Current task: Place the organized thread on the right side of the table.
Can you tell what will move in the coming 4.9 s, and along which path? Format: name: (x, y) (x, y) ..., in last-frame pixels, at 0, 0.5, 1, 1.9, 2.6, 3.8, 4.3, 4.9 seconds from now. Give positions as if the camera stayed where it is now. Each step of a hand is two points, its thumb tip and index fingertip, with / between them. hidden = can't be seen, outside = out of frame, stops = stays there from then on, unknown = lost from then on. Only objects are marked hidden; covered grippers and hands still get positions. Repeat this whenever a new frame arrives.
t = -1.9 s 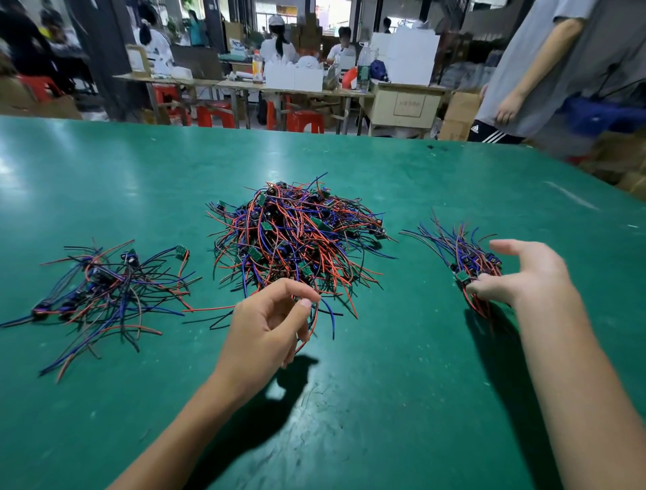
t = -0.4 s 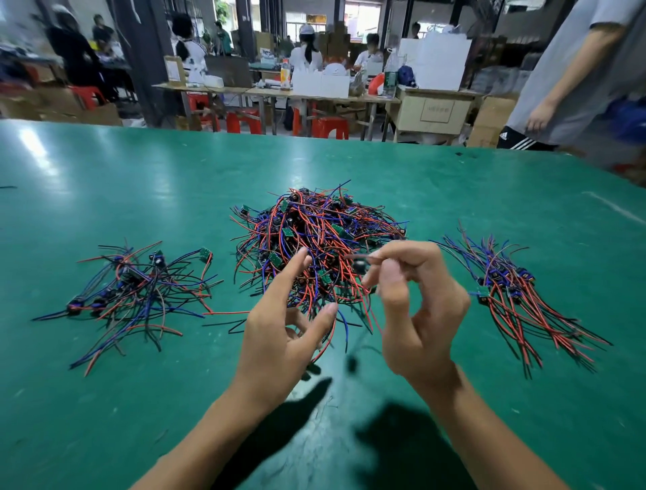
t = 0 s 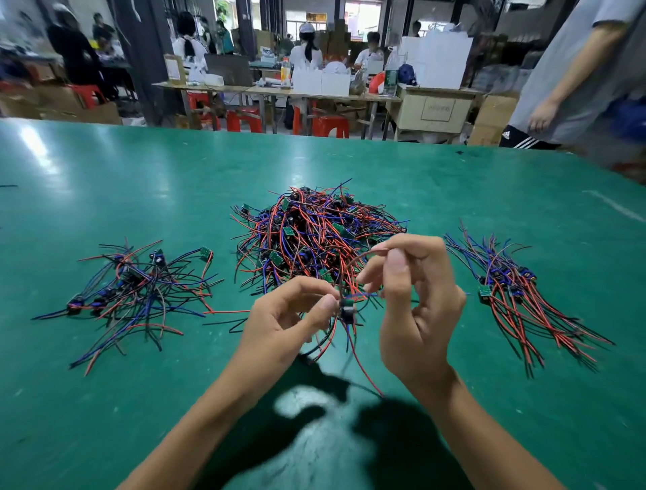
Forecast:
small circuit board with red, blue and black wires: (347, 311) (322, 306) (323, 310) (323, 310) (364, 292) (387, 284) (344, 334) (327, 339)
left hand: (337, 302)/(339, 298) (330, 292)/(340, 293) (324, 298)/(334, 296) (334, 313)/(334, 300) (338, 317)/(350, 309) (344, 350)/(366, 316) (339, 319)/(355, 323) (327, 313)/(339, 337)
right hand: (401, 246)/(383, 243) (370, 246)/(393, 224) (366, 250)/(426, 245) (333, 281)/(324, 286) (373, 260)/(370, 261) (394, 256)/(392, 259) (332, 294)/(336, 301) (333, 294)/(310, 308)

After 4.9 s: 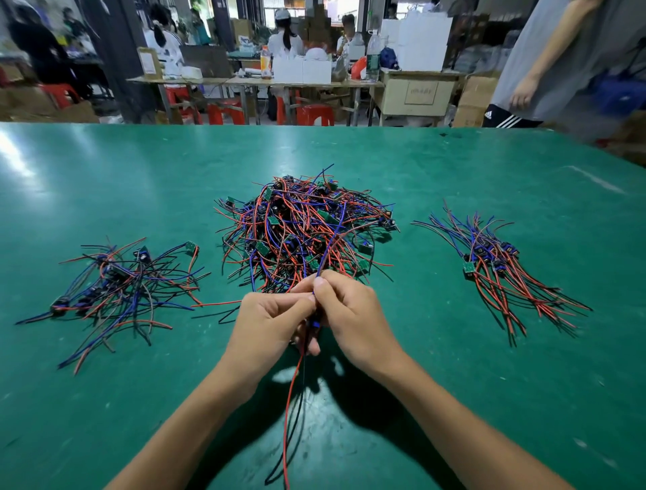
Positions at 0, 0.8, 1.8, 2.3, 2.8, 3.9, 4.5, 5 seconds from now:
small circuit board with red, blue and black wires: (315, 322) (326, 373) (302, 260) (328, 286) (314, 309) (309, 322) (312, 335) (325, 352)
left hand: (313, 297)/(327, 320) (344, 352)/(349, 373) (294, 268)/(293, 267) (302, 275)/(317, 271) (311, 298)/(325, 284) (319, 297)/(324, 300) (324, 308)/(322, 321) (344, 321)/(335, 338)
right hand: (319, 278)/(297, 294) (353, 275)/(361, 273) (321, 259)/(317, 271) (322, 268)/(332, 283) (318, 278)/(321, 278) (313, 283)/(322, 292) (325, 275)/(314, 288) (373, 252)/(364, 252)

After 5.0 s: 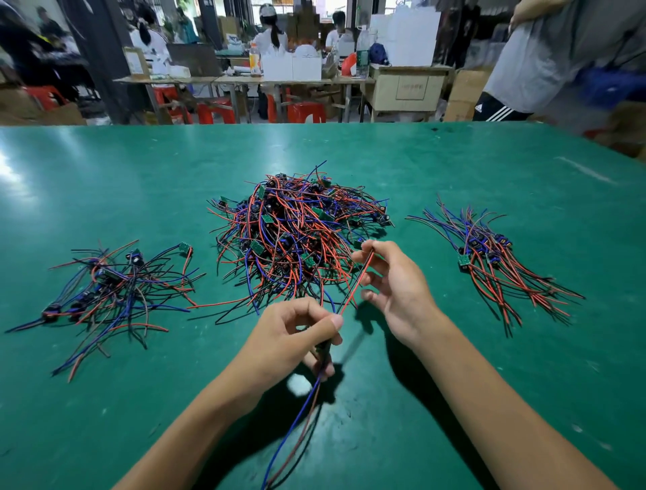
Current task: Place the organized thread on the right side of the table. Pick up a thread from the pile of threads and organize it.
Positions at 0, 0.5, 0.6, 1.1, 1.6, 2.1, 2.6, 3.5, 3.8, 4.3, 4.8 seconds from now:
small circuit board with red, blue and black wires: (323, 349) (323, 297) (320, 293) (355, 280) (389, 256) (367, 248) (366, 243) (472, 245) (467, 262) stops
small circuit board with red, blue and black wires: hidden hidden hidden hidden hidden hidden hidden hidden hidden (360, 257) (326, 266)
left hand: (341, 317)/(333, 334) (319, 313)/(320, 278) (318, 309)/(317, 276) (310, 298)/(298, 265) (291, 276)/(276, 263) (233, 253)/(241, 255) (224, 265)/(239, 258) (296, 297)/(293, 288) (279, 288)/(287, 277) (280, 285)/(286, 284) (308, 277)/(316, 272)
right hand: (368, 247)/(359, 247) (384, 224)/(407, 188) (342, 248)/(336, 229) (334, 271)/(340, 277) (372, 246)/(373, 255) (368, 239)/(357, 268) (371, 250)/(371, 248) (478, 243)/(481, 235) (362, 248)/(363, 235) (365, 250)/(364, 249) (334, 272)/(325, 255)

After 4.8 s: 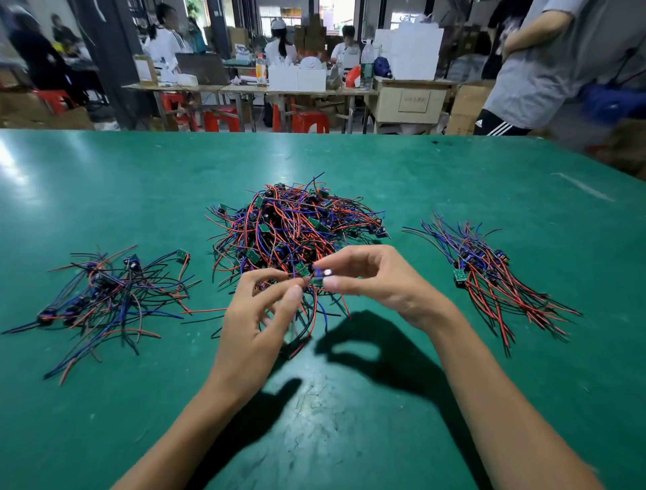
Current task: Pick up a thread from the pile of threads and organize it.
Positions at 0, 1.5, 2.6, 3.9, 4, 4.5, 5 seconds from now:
small circuit board with red, blue and black wires: hidden hidden (323, 297) (309, 302) (304, 314) (108, 297) (95, 302)
left hand: (300, 288)/(308, 283) (273, 293)/(279, 298) (316, 305)/(316, 274) (310, 303)/(320, 290) (306, 303)/(318, 288) (127, 270)/(67, 261) (180, 297)/(165, 296)
right hand: (326, 284)/(318, 267) (341, 286)/(349, 283) (339, 286)/(317, 279) (315, 280)/(315, 303) (307, 290)/(307, 302) (319, 295)/(321, 282) (345, 282)/(353, 272)

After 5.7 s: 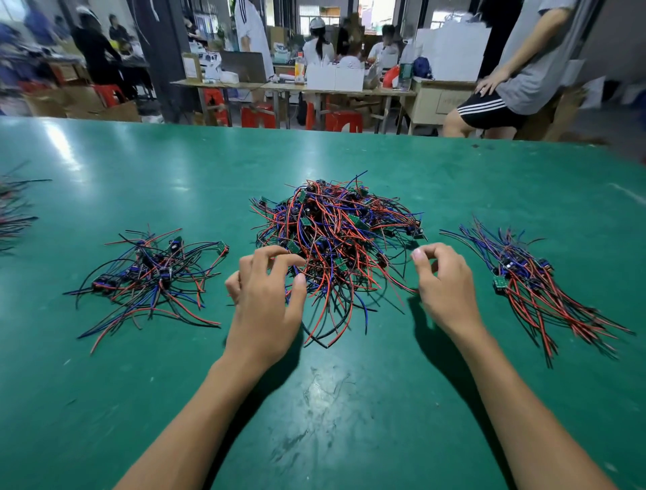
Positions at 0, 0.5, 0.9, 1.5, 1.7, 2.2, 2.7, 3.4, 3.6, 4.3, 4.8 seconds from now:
small circuit board with red, blue and black wires: hidden hidden (357, 253) (331, 282) (322, 280) (322, 290) (313, 280) (143, 296) hidden hidden hidden
small circuit board with red, blue and black wires: hidden hidden hidden hidden hidden hidden hidden hidden hidden (400, 241) (375, 302)
left hand: (298, 275)/(302, 266) (306, 281)/(314, 272) (311, 282)/(320, 274) (351, 291)/(356, 272) (335, 281)/(338, 261) (325, 270)/(329, 284) (316, 296)/(336, 270) (188, 274)/(133, 257) (189, 268)/(132, 256) (272, 268)/(261, 247) (361, 304)/(354, 259)
right hand: (418, 250)/(414, 255) (395, 279)/(399, 278) (395, 273)/(402, 293) (384, 256)/(378, 262) (368, 270)/(355, 268) (349, 291)/(344, 289) (347, 283)/(343, 294) (416, 281)/(403, 261) (401, 278)/(397, 264) (476, 258)/(475, 235) (435, 226)/(463, 219)

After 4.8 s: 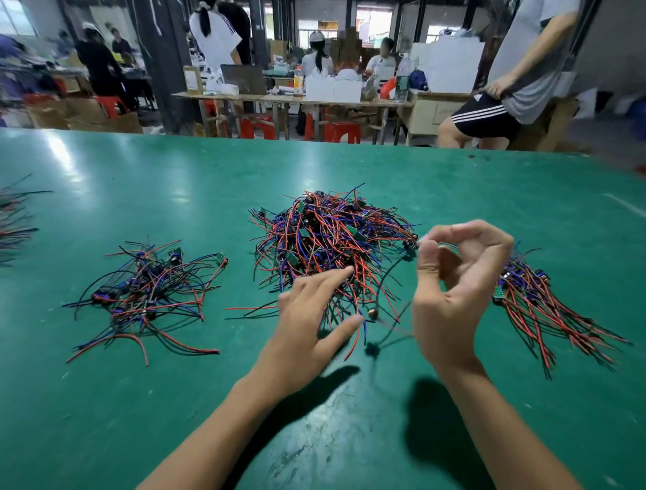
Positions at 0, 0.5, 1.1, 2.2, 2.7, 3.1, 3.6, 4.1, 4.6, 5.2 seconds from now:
small circuit board with red, blue and black wires: (372, 314) (314, 272) hidden hidden hidden hidden hidden hidden hidden hidden
small circuit board with red and black wires: hidden hidden (409, 249) (409, 249) (410, 251) (440, 253) (380, 269) (368, 269) (244, 225) (183, 255)
left hand: (359, 315)/(352, 271) (310, 271)/(314, 267) (269, 275)/(274, 252) (295, 274)/(299, 277) (291, 268)/(298, 272) (319, 275)/(326, 277) (353, 265)/(369, 266) (348, 273)/(342, 265) (244, 236)/(237, 229) (189, 248)/(202, 236)
right hand: (431, 239)/(457, 232) (426, 244)/(451, 235) (375, 280)/(374, 270) (408, 260)/(416, 251) (407, 250)/(406, 250) (448, 250)/(444, 240) (385, 262)/(383, 250) (376, 265)/(384, 266) (360, 275)/(367, 262) (357, 298)/(354, 288)

